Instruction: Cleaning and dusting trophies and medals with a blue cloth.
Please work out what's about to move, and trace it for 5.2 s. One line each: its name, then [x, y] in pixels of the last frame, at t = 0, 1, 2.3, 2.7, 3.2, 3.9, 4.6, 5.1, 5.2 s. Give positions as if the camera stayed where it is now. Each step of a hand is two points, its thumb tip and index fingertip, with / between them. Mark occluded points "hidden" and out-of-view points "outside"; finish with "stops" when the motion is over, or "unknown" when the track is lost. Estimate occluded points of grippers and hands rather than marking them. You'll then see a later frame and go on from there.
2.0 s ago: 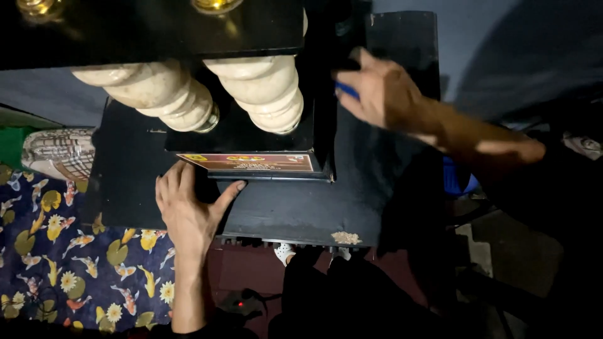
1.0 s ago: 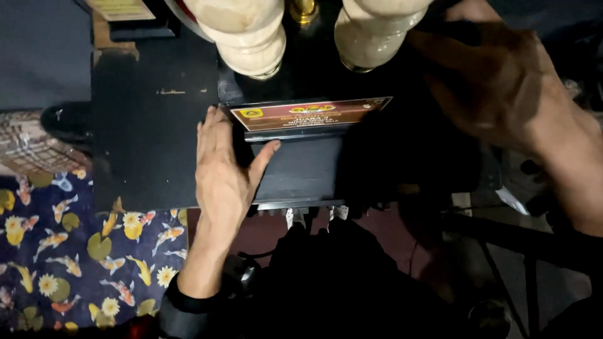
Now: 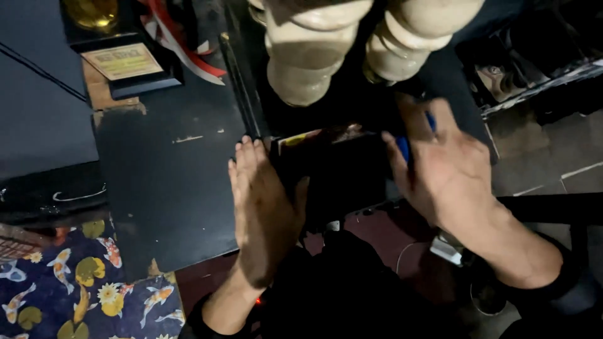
blue cloth: [411, 141] [377, 170] [471, 178] [438, 180] [337, 179] [255, 159] [186, 22] [256, 67] [260, 66]
left hand: [304, 174]/[255, 141] [307, 185]/[256, 145] [311, 182]/[251, 136] [242, 181]/[203, 106] [232, 154]/[187, 32] [231, 153]/[222, 83] [238, 163]/[232, 112] [239, 160]/[233, 111] [239, 162]/[235, 116]
right hand: [392, 141]/[399, 100] [411, 187]/[422, 164] [446, 211]/[446, 190] [422, 175]/[424, 152] [336, 175]/[343, 139] [239, 162]/[233, 118] [190, 74]/[193, 62] [252, 105]/[255, 112] [247, 107]/[252, 113]

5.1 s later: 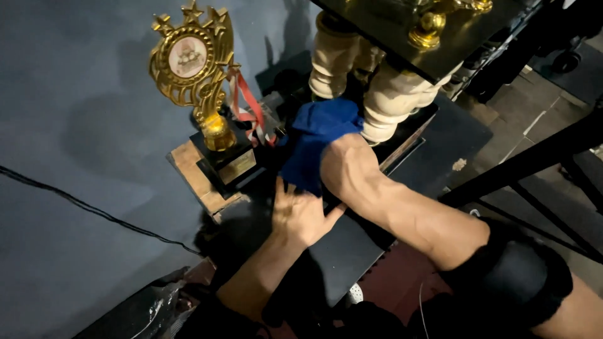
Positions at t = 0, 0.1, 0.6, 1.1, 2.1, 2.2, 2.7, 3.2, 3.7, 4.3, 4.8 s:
blue cloth: [317, 139] [322, 137] [330, 149] [341, 165] [391, 191] [392, 185] [437, 163] [418, 150] [419, 158] [545, 126] [484, 108]
left hand: [344, 209]/[316, 176] [344, 210]/[318, 179] [343, 218]/[332, 177] [340, 220]/[334, 191] [347, 219]/[323, 163] [346, 219]/[324, 163] [353, 209]/[328, 161] [357, 207]/[332, 159] [357, 212]/[333, 162] [344, 219]/[321, 170] [305, 199]/[311, 178]
right hand: [324, 167]/[327, 171] [325, 169]/[327, 172] [326, 180]/[318, 162] [345, 196]/[323, 171] [380, 211]/[376, 183] [380, 203]/[375, 178] [415, 173]/[420, 143] [405, 179]/[403, 154] [410, 188]/[405, 166] [494, 152]/[524, 101] [461, 134]/[458, 108]

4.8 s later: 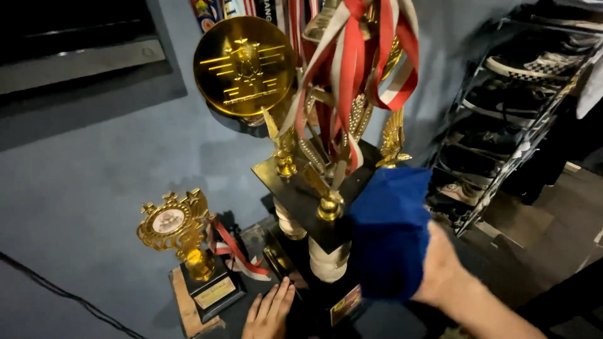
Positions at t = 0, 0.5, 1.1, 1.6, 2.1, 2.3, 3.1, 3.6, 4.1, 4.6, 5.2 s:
blue cloth: [390, 233] [366, 237] [336, 253] [284, 336] outside outside [205, 266] [259, 221] [272, 203] [275, 210] [293, 248]
left hand: [283, 305]/[288, 284] [283, 300]/[286, 287] [303, 322]/[284, 283] [293, 332]/[283, 276] outside/[300, 317] outside [196, 269]/[187, 251] [271, 241]/[265, 200] [301, 261]/[292, 190] [277, 255]/[291, 211] [298, 282]/[311, 235]
right hand: [376, 256]/[365, 233] [335, 252]/[333, 230] [314, 269]/[298, 245] outside unknown

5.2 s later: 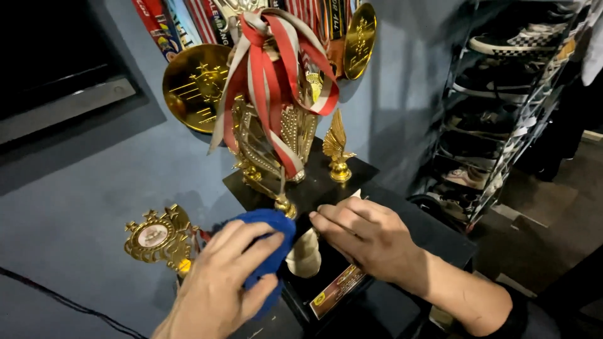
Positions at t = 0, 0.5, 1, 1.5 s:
blue cloth: [259, 247] [255, 224] [232, 205] [242, 202]
left hand: [267, 278]/[275, 234] [251, 254]/[260, 221] [221, 197]/[202, 172] [237, 188]/[240, 170]
right hand: [326, 237]/[312, 216] [341, 232]/[329, 219] [339, 223]/[327, 210] [333, 225]/[322, 212]

